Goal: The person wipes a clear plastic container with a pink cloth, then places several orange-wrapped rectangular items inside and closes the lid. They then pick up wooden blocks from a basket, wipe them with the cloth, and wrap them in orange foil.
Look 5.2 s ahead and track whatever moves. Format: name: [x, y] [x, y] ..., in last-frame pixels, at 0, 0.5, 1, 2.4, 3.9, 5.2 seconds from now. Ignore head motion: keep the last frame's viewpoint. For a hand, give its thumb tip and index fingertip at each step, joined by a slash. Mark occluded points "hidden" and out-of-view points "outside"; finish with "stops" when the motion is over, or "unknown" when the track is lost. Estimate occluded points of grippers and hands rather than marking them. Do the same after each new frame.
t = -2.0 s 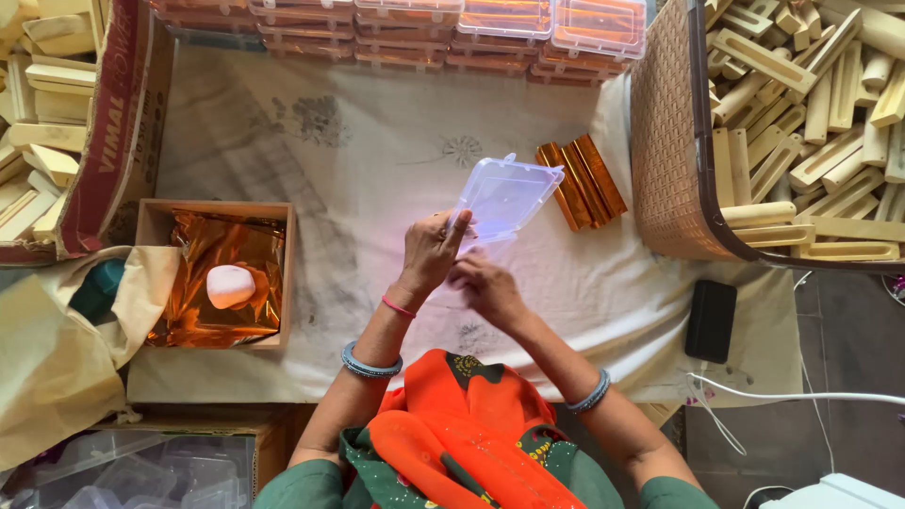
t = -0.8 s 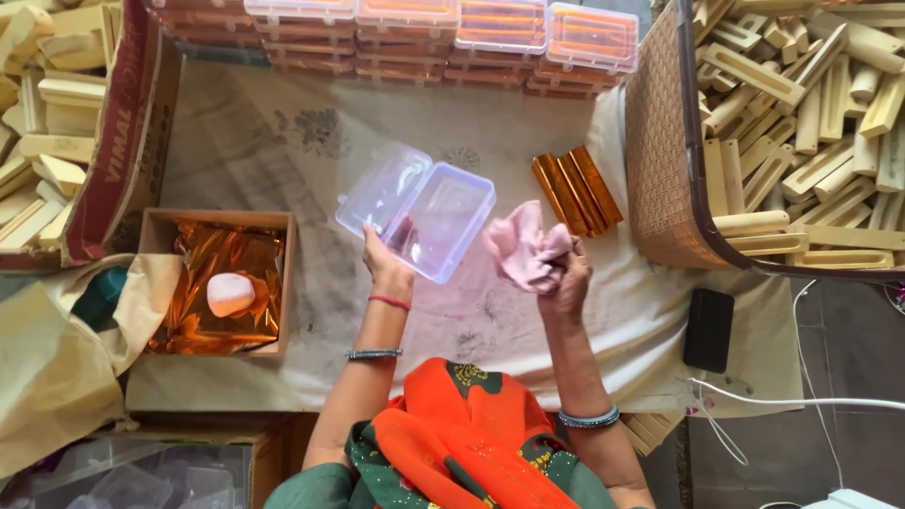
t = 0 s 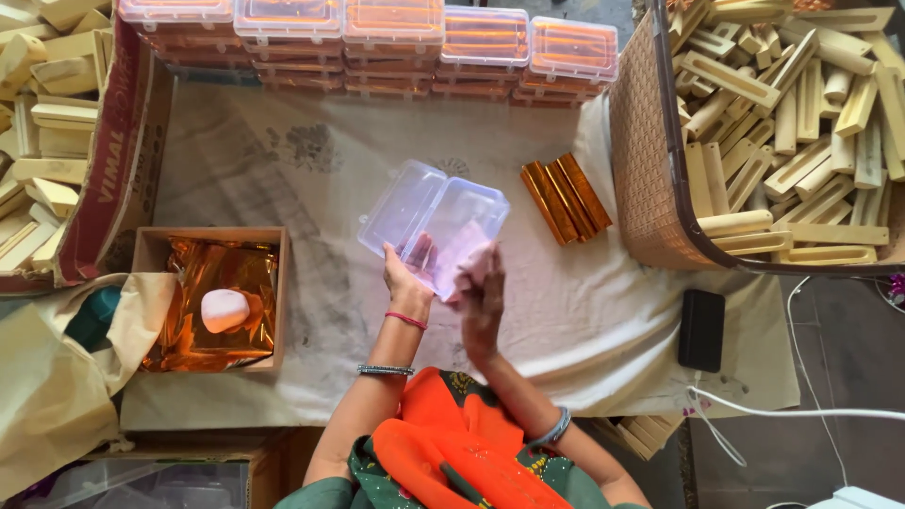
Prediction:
clear plastic hinged container: [436, 226] [452, 238] [471, 230] [455, 241] [472, 277] [464, 257]
pink cloth: [464, 260] [512, 239] [459, 278] [487, 258] [487, 231] [485, 247]
left hand: [384, 244]/[407, 238] [401, 234]/[426, 244] [415, 225]/[427, 223] [438, 245]/[440, 235] [438, 248]/[459, 250] [444, 239]/[450, 232]
right hand: [469, 279]/[483, 252] [538, 226]/[515, 202] [460, 263]/[445, 253] [495, 274]/[495, 250] [495, 237]/[497, 222] [493, 258]/[484, 246]

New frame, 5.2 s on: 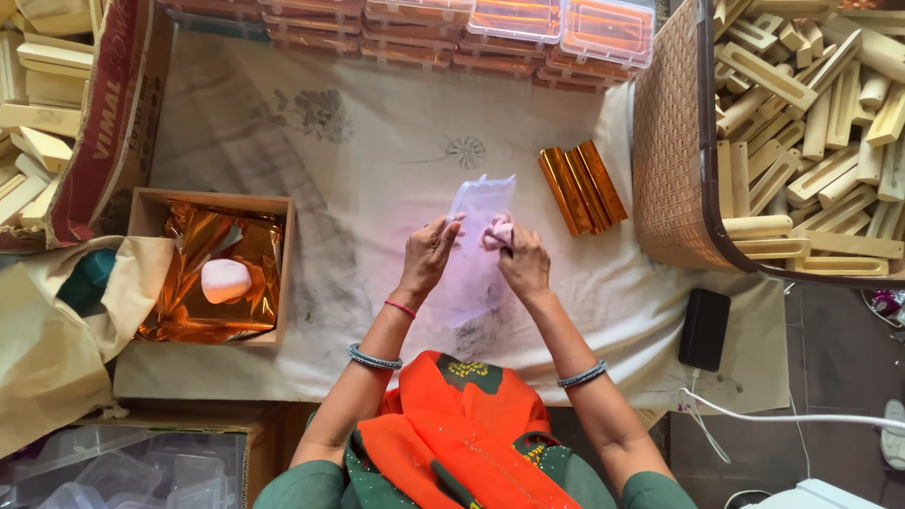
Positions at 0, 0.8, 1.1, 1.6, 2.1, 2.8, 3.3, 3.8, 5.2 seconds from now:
clear plastic hinged container: [477, 243] [474, 223] [477, 212] [497, 206] [480, 202] [439, 212] [467, 207] [473, 201] [478, 193]
pink cloth: [496, 233] [479, 246] [453, 274] [485, 228] [459, 275] [457, 269] [536, 235] [589, 297] [639, 294]
orange foil-wrapped bar: [566, 192] [566, 192] [566, 192] [566, 192] [566, 192] [566, 192] [566, 192] [566, 192] [570, 172]
left hand: [458, 223]/[463, 215] [453, 221]/[467, 223] [457, 214]/[465, 212] [475, 222]/[473, 226] [452, 215]/[463, 205] [426, 222]/[455, 240] [438, 224]/[443, 204] [452, 191]/[438, 181] [440, 279]/[412, 243]
right hand: [503, 245]/[496, 232] [489, 256]/[488, 231] [471, 280]/[462, 278] [477, 252]/[476, 240] [459, 281]/[450, 276] [459, 289]/[450, 279] [524, 247]/[529, 234] [586, 300]/[594, 290] [560, 204]/[576, 194]

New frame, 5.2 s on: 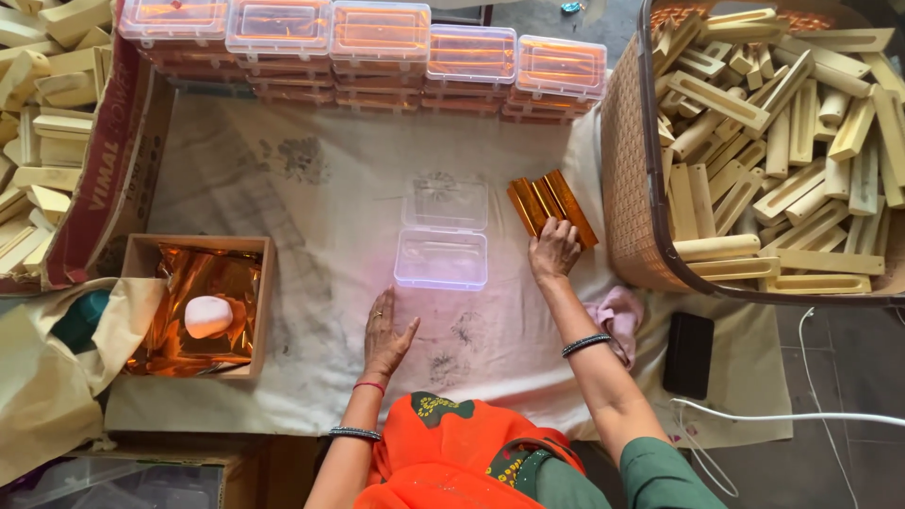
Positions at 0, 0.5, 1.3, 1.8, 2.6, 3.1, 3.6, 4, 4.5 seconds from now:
orange foil-wrapped bar: [532, 208] [527, 204] [472, 285] [454, 280] [432, 249] [429, 254] [441, 253] [449, 254] [448, 251]
left hand: [418, 319]/[389, 284] [418, 316]/[393, 284] [427, 262]/[486, 250] [460, 270]/[460, 257] [417, 261]/[414, 248] [415, 293]/[401, 254] [416, 285]/[411, 246] [409, 265]/[410, 248] [404, 268]/[407, 252]
right hand: [534, 237]/[549, 227] [535, 235]/[545, 228] [496, 301]/[489, 289] [472, 308]/[478, 272] [456, 266]/[456, 244] [461, 255]/[455, 245] [473, 267]/[465, 239] [488, 261]/[487, 247] [488, 258]/[488, 240]

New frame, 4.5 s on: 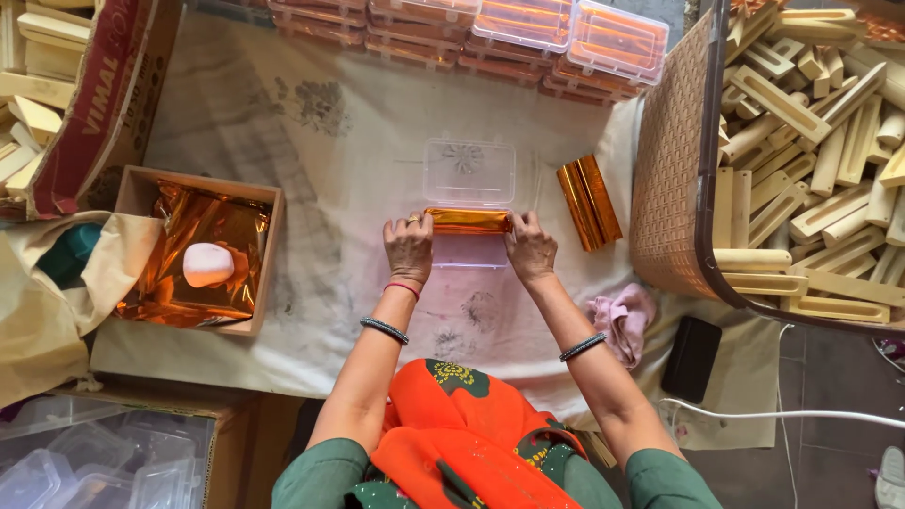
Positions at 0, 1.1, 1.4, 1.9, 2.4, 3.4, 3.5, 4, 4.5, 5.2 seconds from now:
orange foil-wrapped bar: [580, 206] [580, 206] [580, 206] [580, 206] [579, 194] [555, 209] [534, 213] [455, 237] [453, 248] [457, 235]
left hand: [419, 232]/[425, 216] [418, 227]/[424, 210] [427, 235]/[425, 213] [406, 245]/[404, 237] [409, 250]/[407, 239] [408, 250]/[407, 239] [407, 244]/[408, 237] [431, 256]/[411, 233] [419, 254]/[401, 214] [432, 249]/[427, 222]
right hand: [506, 233]/[509, 214] [508, 234]/[516, 218] [501, 243]/[521, 217] [596, 212]/[604, 203] [581, 213]/[589, 207] [550, 221]/[563, 207] [534, 226]/[540, 207] [478, 244]/[472, 233] [477, 263]/[471, 241] [487, 245]/[475, 236]

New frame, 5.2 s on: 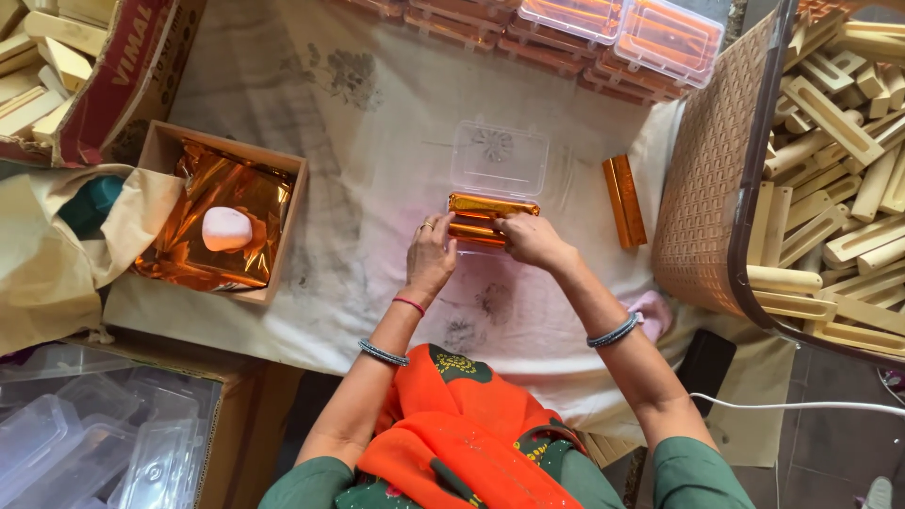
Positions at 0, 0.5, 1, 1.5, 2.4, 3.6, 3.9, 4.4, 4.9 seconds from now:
orange foil-wrapped bar: [625, 202] [625, 202] [625, 202] [625, 202] [618, 188] [514, 271] [505, 276] [481, 261] [496, 235]
left hand: [453, 241]/[452, 212] [462, 243]/[459, 226] [457, 239]/[454, 222] [448, 228]/[459, 192] [442, 216]/[421, 188] [479, 241]/[531, 244] [501, 254]/[514, 250] [477, 248]/[477, 238] [432, 229]/[428, 216]
right hand: [509, 242]/[497, 231] [495, 237]/[484, 222] [505, 243]/[503, 226] [515, 245]/[532, 218] [597, 209]/[614, 196] [524, 287]/[518, 258] [506, 291]/[509, 258] [503, 300]/[510, 267] [524, 261]/[524, 240]

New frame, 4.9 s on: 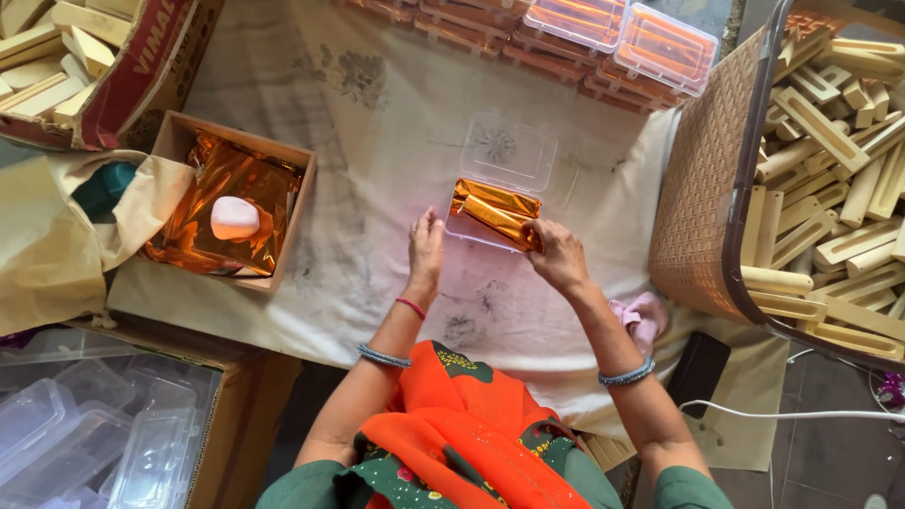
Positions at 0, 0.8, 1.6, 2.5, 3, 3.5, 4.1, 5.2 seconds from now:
left hand: [437, 219]/[433, 207] [453, 233]/[452, 206] [465, 253]/[471, 229] [474, 217]/[454, 180] [468, 217]/[458, 180] [462, 202]/[449, 170] [443, 217]/[447, 186] [436, 214]/[442, 199]
right hand: [526, 250]/[526, 229] [527, 243]/[532, 222] [520, 250]/[524, 233] [523, 228]/[536, 202] [524, 218]/[533, 196] [541, 201]/[550, 188] [574, 163]/[550, 166] [546, 185]/[547, 182]

